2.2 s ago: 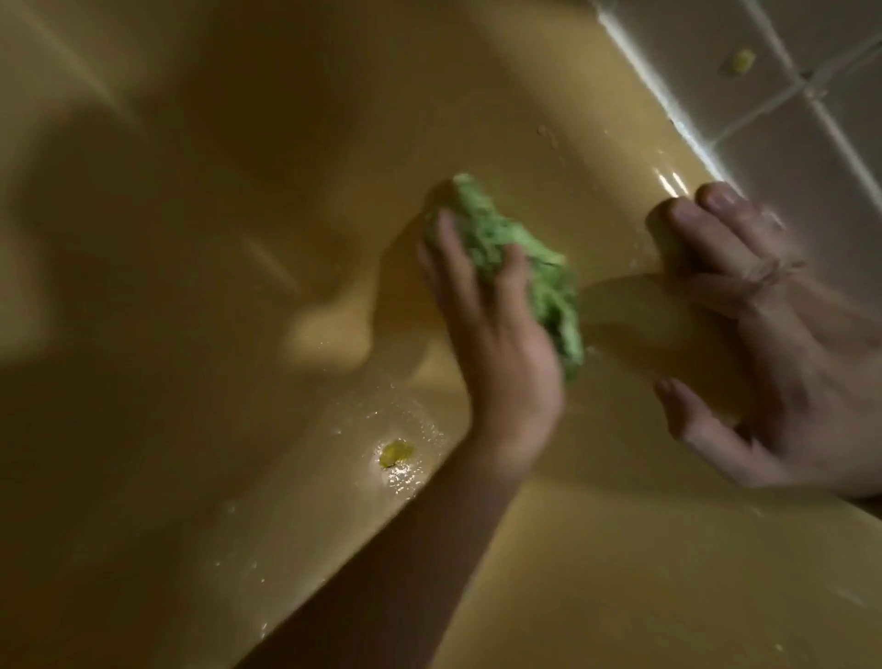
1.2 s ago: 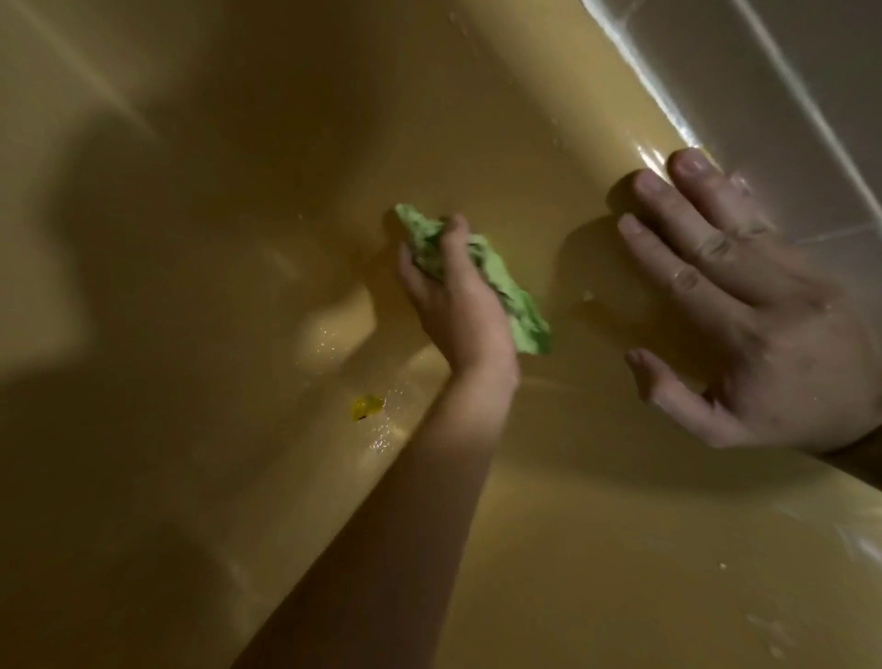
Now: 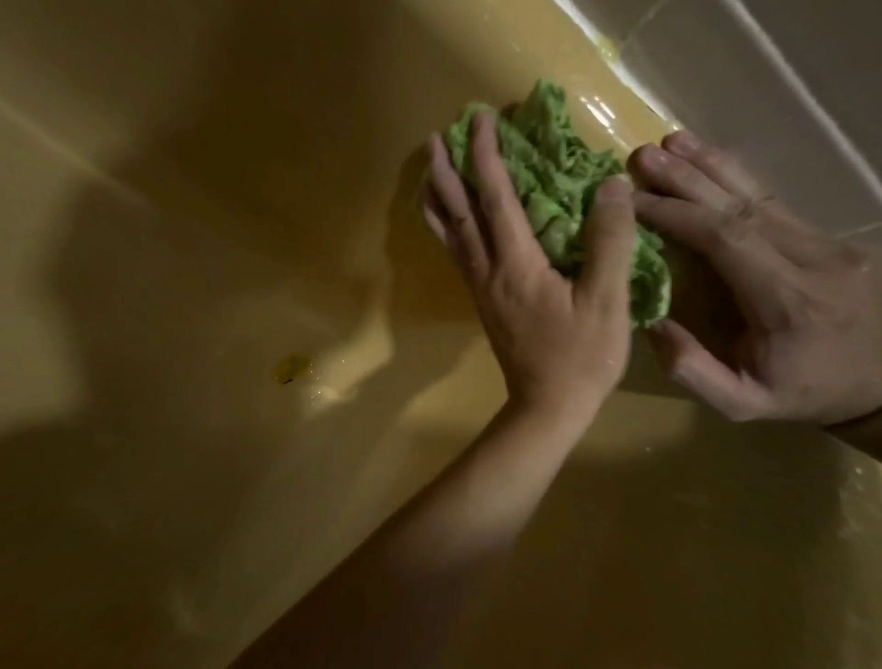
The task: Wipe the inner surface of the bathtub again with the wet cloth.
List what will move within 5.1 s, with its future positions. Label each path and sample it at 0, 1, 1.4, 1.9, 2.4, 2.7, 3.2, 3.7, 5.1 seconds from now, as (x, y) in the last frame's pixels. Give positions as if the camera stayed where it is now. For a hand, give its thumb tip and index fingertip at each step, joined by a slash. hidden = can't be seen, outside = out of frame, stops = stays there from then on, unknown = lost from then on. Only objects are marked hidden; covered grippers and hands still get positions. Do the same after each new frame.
green cleaning cloth: (558, 190) (740, 411) (566, 396) (545, 405) (635, 346) (646, 520) (524, 545) (428, 581) outside
left hand: (609, 197)/(486, 137) (776, 426)/(711, 320) (599, 397)/(540, 333) (578, 388)/(522, 331) (656, 355)/(589, 286) (689, 524)/(650, 427) (547, 514)/(529, 459) (458, 553)/(446, 497) outside
right hand: (640, 309)/(641, 186) (803, 470)/(827, 364) (839, 557)/(849, 452) (848, 631)/(854, 516) (851, 646)/(866, 529) (866, 664)/(870, 545) outside/(820, 595) outside outside

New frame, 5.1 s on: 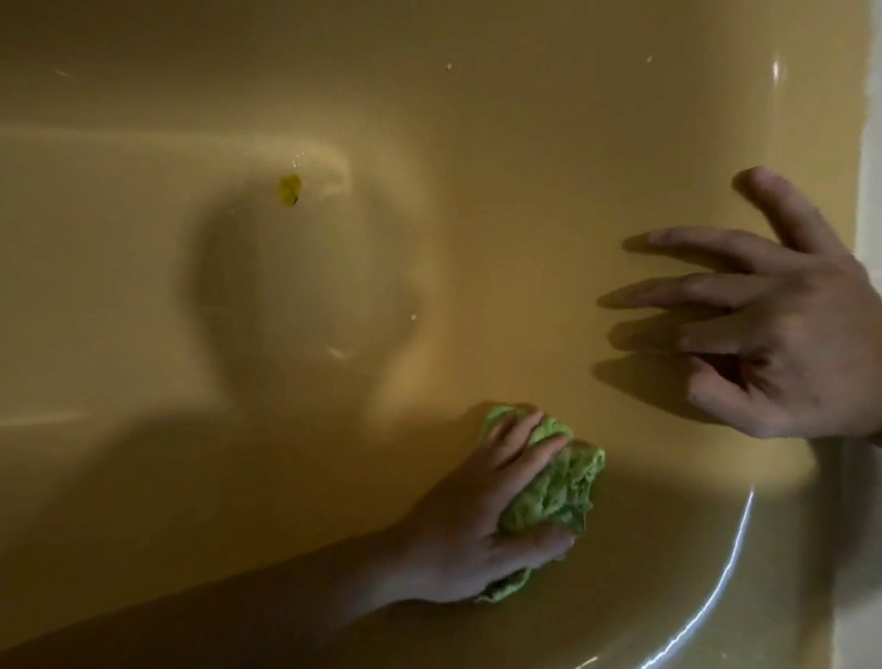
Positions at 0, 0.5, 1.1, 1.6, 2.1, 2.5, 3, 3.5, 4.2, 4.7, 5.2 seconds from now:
green cleaning cloth: (544, 490) (481, 450) (390, 300) (356, 264) (324, 319) (299, 179) (299, 310) (269, 281) (234, 240) (199, 150) (207, 279)
left hand: (569, 531)/(570, 430) (511, 486)/(502, 405) (404, 304)/(393, 258) (248, 303)/(239, 265) (202, 271)/(191, 232) (187, 279)/(178, 237) (157, 271)/(142, 227) (146, 269)/(128, 222) (118, 282)/(98, 232) (120, 252)/(97, 200) (66, 303)/(43, 252)
right hand: (675, 357)/(650, 353) (658, 347)/(630, 334) (517, 344)/(522, 287) (308, 287)/(344, 249) (304, 353)/(314, 303) (285, 204)/(293, 158) (283, 340)/(290, 296) (260, 311)/(270, 262) (223, 271)/(240, 230) (179, 181)/(196, 135) (190, 304)/(207, 264)

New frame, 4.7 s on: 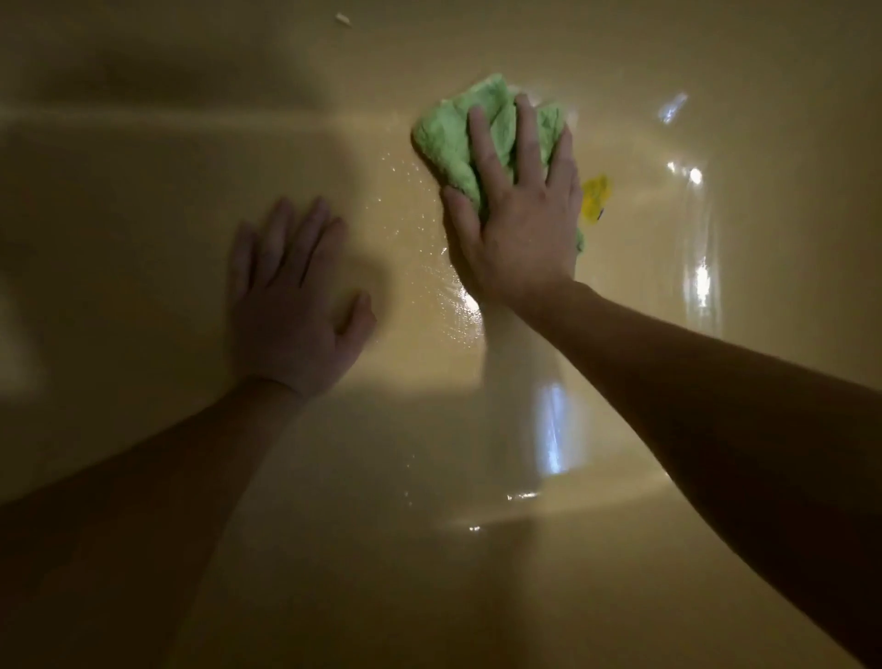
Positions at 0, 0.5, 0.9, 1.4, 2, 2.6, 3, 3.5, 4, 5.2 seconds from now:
green cleaning cloth: (489, 141) (475, 330) (440, 318) (389, 121) (370, 171) (335, 277) (303, 394) (226, 161) (213, 265) (124, 458)
left hand: (357, 295)/(331, 220) (283, 372)/(254, 298) (252, 370)/(219, 298) (218, 361)/(182, 287) (176, 335)/(143, 257) (128, 321)/(81, 242) (72, 356)/(20, 278) (21, 335)/outside (5, 324)/outside outside
right hand: (454, 189)/(481, 118) (453, 368)/(469, 307) (422, 372)/(436, 300) (358, 182)/(388, 99) (333, 220)/(369, 143) (301, 326)/(328, 249) (291, 460)/(295, 378) (212, 233)/(227, 149) (186, 314)/(205, 240) (102, 517)/(108, 434)

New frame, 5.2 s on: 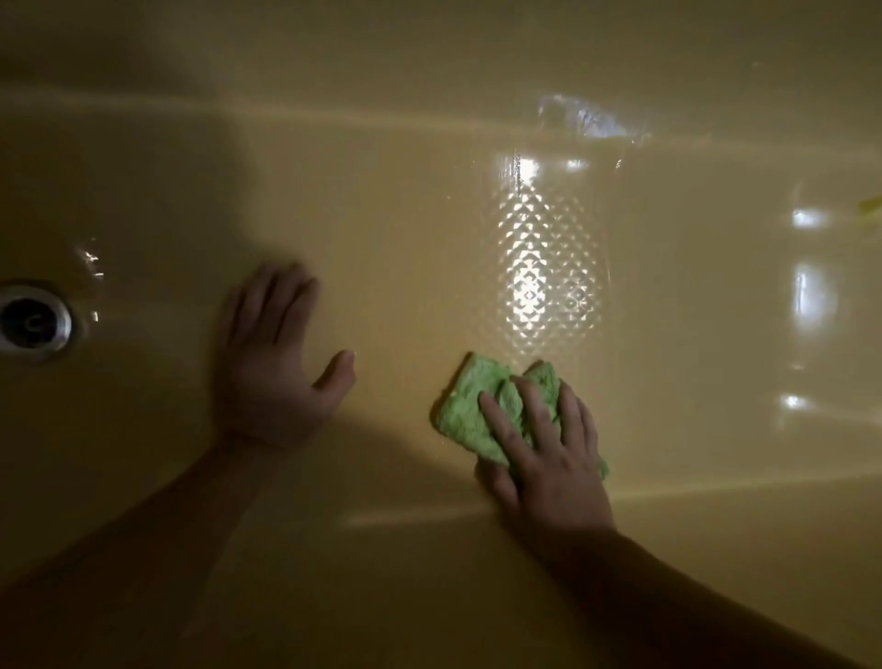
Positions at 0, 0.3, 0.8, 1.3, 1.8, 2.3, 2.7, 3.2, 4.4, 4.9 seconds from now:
green cleaning cloth: (502, 411) (488, 132) (449, 334) (394, 424) (342, 250) (290, 133) (233, 426) (155, 406) (166, 202) (302, 154)
left hand: (339, 346)/(304, 280) (323, 342)/(290, 275) (308, 312)/(274, 234) (251, 378)/(223, 301) (215, 328)/(183, 254) (100, 378)/(58, 302) (96, 371)/(42, 294) (9, 338)/outside (25, 364)/outside (96, 366)/(41, 280)
right hand: (486, 459)/(487, 390) (462, 189)/(478, 120) (437, 378)/(437, 312) (372, 464)/(371, 410) (327, 292)/(328, 236) (272, 186)/(278, 120) (235, 461)/(209, 422) (146, 460)/(123, 404) (172, 266)/(156, 196) (306, 218)/(292, 156)

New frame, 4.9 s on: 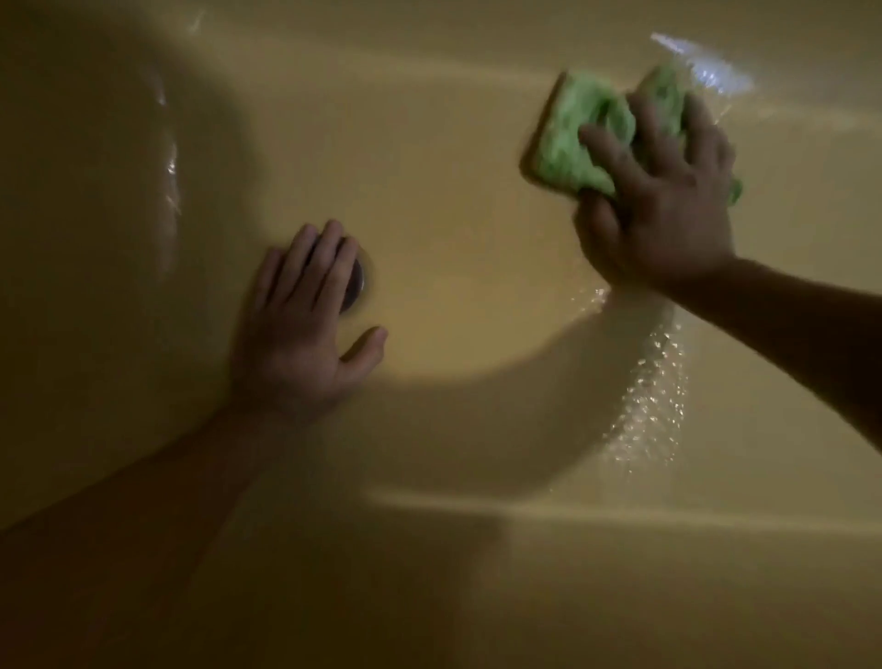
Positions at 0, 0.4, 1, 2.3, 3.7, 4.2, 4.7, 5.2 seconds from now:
green cleaning cloth: (609, 132) (567, 468) outside hidden hidden hidden hidden hidden
left hand: (378, 327)/(344, 240) (459, 417)/(462, 347) outside unknown
right hand: (590, 199)/(591, 135) (578, 545)/(534, 477) unknown

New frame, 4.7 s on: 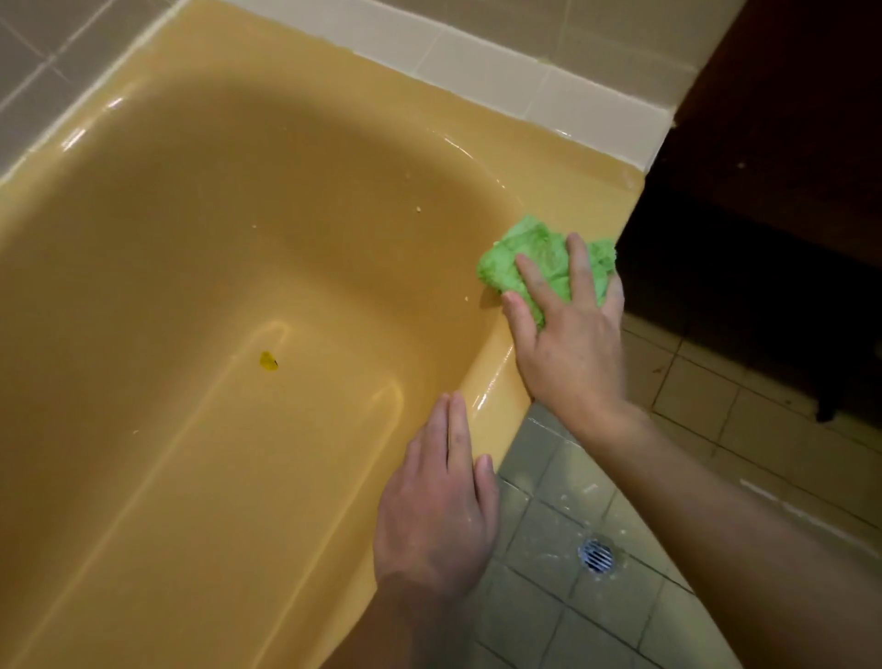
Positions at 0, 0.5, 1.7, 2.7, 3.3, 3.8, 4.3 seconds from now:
green cleaning cloth: (546, 268) (580, 201) (485, 161) (411, 107) (374, 107) (339, 29) (286, 11)
left hand: (482, 455)/(453, 402) (522, 383)/(487, 346) (544, 252)/(506, 261) (528, 229)/(498, 246) (519, 238)/(497, 272) (485, 162)/(443, 201) (439, 120)/(398, 146)
right hand: (515, 292)/(529, 253) (551, 222)/(573, 186) (478, 200)/(461, 183) (407, 147)/(390, 128) (391, 136)/(375, 139) (338, 58)/(326, 38) (287, 38)/(272, 20)

